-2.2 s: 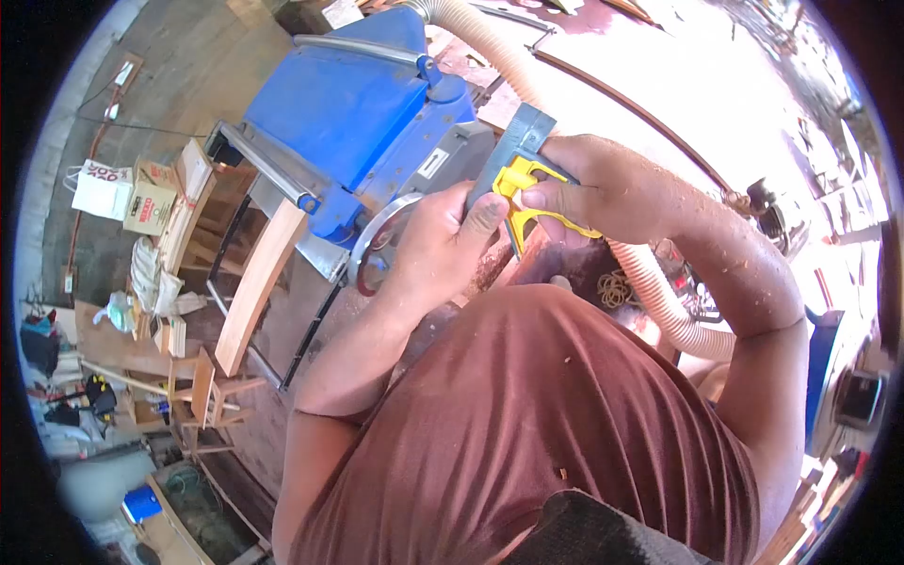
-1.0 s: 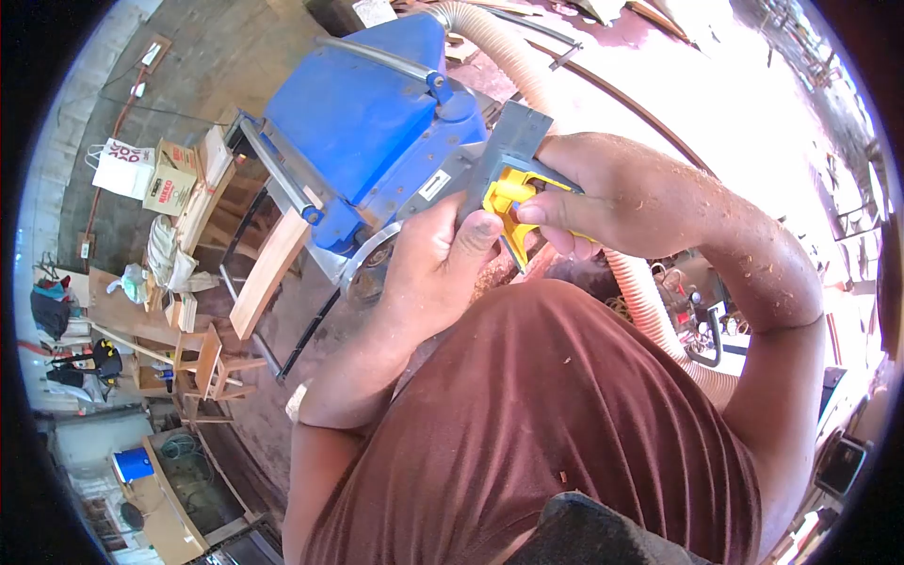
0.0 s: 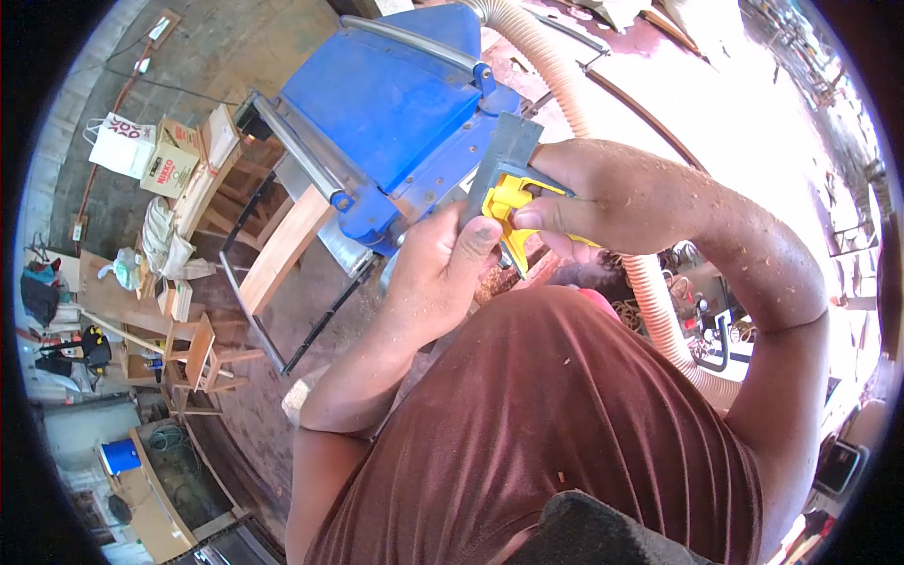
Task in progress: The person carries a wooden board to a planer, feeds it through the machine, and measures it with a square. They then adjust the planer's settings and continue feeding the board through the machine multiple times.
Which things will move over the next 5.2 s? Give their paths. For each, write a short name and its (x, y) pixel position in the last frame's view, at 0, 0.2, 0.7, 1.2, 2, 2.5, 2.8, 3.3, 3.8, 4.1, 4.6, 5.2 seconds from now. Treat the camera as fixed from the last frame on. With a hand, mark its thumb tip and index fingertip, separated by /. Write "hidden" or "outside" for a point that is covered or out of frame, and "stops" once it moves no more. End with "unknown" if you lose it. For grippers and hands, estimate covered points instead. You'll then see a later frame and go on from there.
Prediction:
combination square with yellow head: (497, 194) (497, 156) (544, 61) (456, 51) (379, 93) stops
long wooden board: (285, 249) (285, 249) (285, 249) (285, 249) (285, 249) (285, 249) (486, 49) (482, 58) (480, 63) (480, 61) (483, 58) (516, 29)
left hand: (488, 209)/(497, 223) (489, 170)/(485, 188) (551, 64)/(523, 70) (439, 34)/(439, 51) (455, 33)/(426, 24) (445, 47)/(431, 38) stops
right hand: (517, 205)/(541, 204) (520, 169)/(531, 151) (555, 78)/(551, 75) (599, 46)/(581, 43) (609, 63)/(603, 71) (543, 43)/(541, 55) (527, 29)/(524, 42) (527, 30)/(526, 39) (536, 26)/(535, 34) (522, 35)/(520, 44) (519, 36)/(517, 46) (530, 25)/(529, 33)

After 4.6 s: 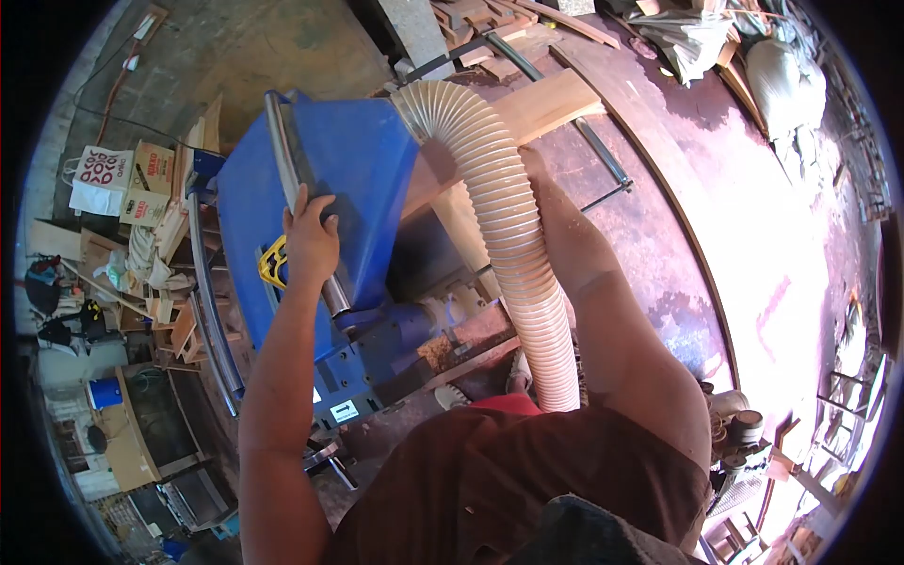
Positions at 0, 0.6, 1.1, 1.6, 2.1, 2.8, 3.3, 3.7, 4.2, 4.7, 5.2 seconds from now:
long wooden board: (445, 162) (501, 125) (511, 120) (513, 120) (519, 115) (525, 117) (524, 115) (530, 115) (533, 115) (572, 110) (709, 113)
right hand: (506, 132)/(502, 143) (525, 121)/(520, 134) (505, 135)/(501, 141) (507, 134)/(502, 146) (522, 121)/(516, 135) (543, 113)/(529, 118) (519, 117)/(518, 119) (508, 124)/(502, 133) (512, 124)/(513, 124) (583, 104)/(592, 98) (728, 135)/(741, 129)

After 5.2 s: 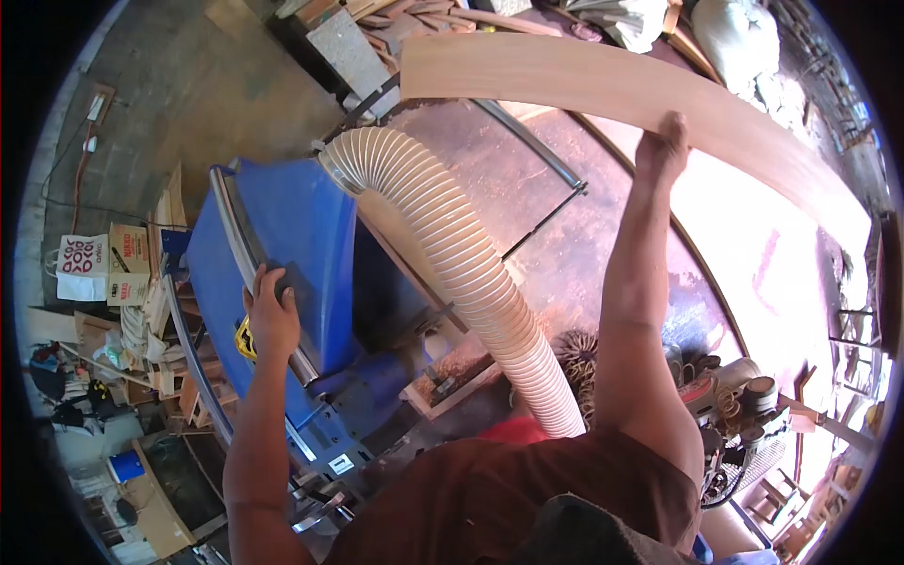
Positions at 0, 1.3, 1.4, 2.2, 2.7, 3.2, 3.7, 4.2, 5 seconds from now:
combination square with yellow head: (246, 342) (246, 342) (246, 342) (246, 342) (246, 342) (246, 342) (246, 342) (255, 353) (213, 424)
long wooden board: (650, 96) (249, 548) (250, 529) (213, 453) (225, 448) (231, 435) (245, 415) (252, 406) (246, 417)
planer handwheel with crank handle: (319, 511) (319, 511) (315, 497) (298, 518) (320, 507) stops
left hand: (285, 288)/(280, 268) (236, 558)/(246, 544) (244, 548)/(258, 536) (233, 502)/(245, 496) (238, 491)/(246, 489) (218, 455)/(222, 453) (219, 454)/(227, 459) (234, 458)/(241, 462) (242, 452)/(250, 453)
right hand: (677, 114)/(692, 103) (309, 555)/(289, 544) (345, 514)/(330, 502) (278, 547)/(272, 552) (225, 466)/(233, 454) (231, 440)/(235, 436) (268, 430)/(277, 428) (264, 398)/(273, 393) (230, 464)/(231, 457)

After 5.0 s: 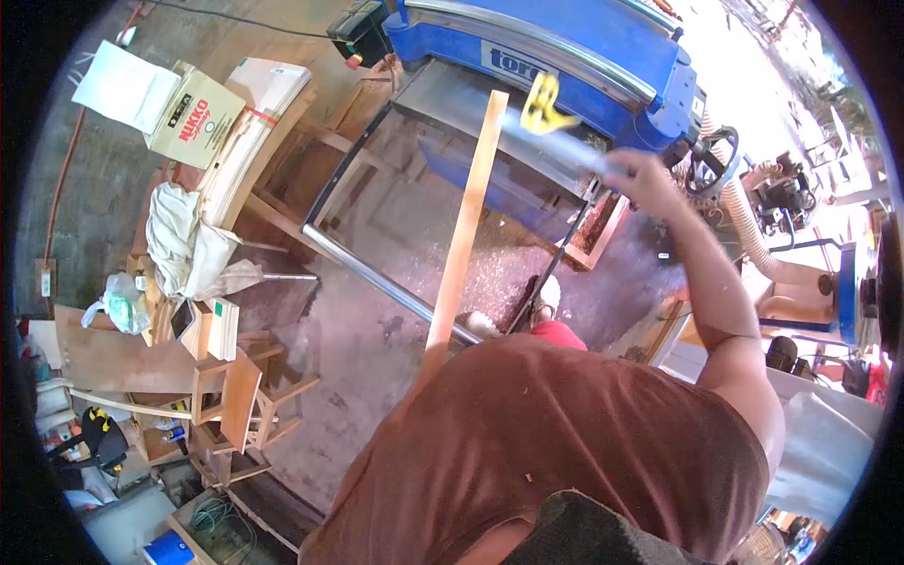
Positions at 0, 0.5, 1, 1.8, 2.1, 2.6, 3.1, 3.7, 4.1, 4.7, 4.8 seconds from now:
combination square with yellow head: (547, 127) (512, 176) (580, 35) (590, 28) stops
long wooden board: (459, 254) (456, 258) (469, 249) (453, 252) (421, 265) (412, 267) (412, 255) (425, 246) (424, 248) (434, 229) (435, 229)
left hand: (456, 332)/(455, 345) (456, 334)/(455, 345) (456, 345)/(455, 354) (387, 313)/(379, 320) (388, 283)/(359, 285) (390, 279)/(357, 284) (377, 385)/(352, 345) (389, 370)/(372, 335) (401, 358)/(381, 320) (417, 335)/(394, 297) (420, 334)/(397, 294)
right hand: (611, 165)/(611, 149) (566, 214)/(563, 197) (624, 94)/(629, 84) (479, 299)/(450, 250) (451, 270)/(440, 221) (460, 258)/(436, 217) (459, 259)/(420, 224) (477, 240)/(440, 206) (519, 140)/(512, 95) (587, 75)/(611, 35) (587, 76)/(611, 35)

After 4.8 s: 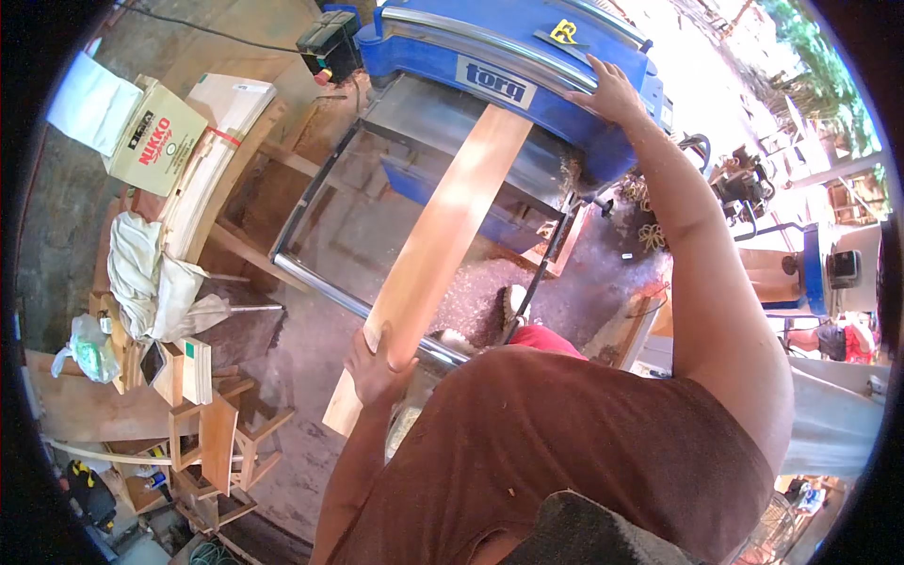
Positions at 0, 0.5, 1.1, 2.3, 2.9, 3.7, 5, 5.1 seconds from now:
long wooden board: (431, 254) (435, 251) (433, 231) hidden (624, 13) stops
left hand: (413, 361)/(386, 323) (420, 339)/(396, 302) (435, 322)/(409, 286) (758, 97)/(753, 73) (742, 129)/(737, 110) (669, 28)/(652, 11) (625, 25)/(612, 8) (625, 27)/(612, 11)
right hand: (569, 92)/(592, 51) (567, 92)/(590, 52) (576, 97)/(599, 58) (839, 255)/(844, 258) (843, 241)/(853, 244) (714, 146)/(702, 124) (602, 14)/(593, 17) (594, 13)/(585, 16)

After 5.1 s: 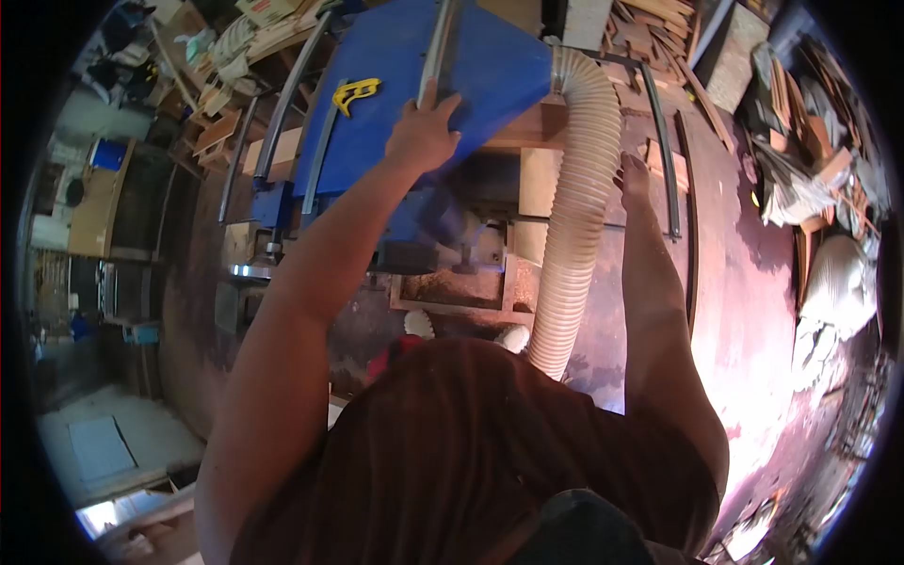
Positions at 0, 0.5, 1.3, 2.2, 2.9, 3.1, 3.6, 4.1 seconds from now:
long wooden board: (530, 127) (530, 127) (530, 127) (546, 116) (567, 120) (574, 121) (643, 125) (645, 134)
right hand: (620, 149)/(622, 150) (604, 167)/(600, 138) (623, 149)/(622, 129) (623, 130)/(633, 114) (616, 135)/(638, 117) (620, 133)/(644, 118) (622, 141)/(647, 134) (612, 133)/(595, 144)

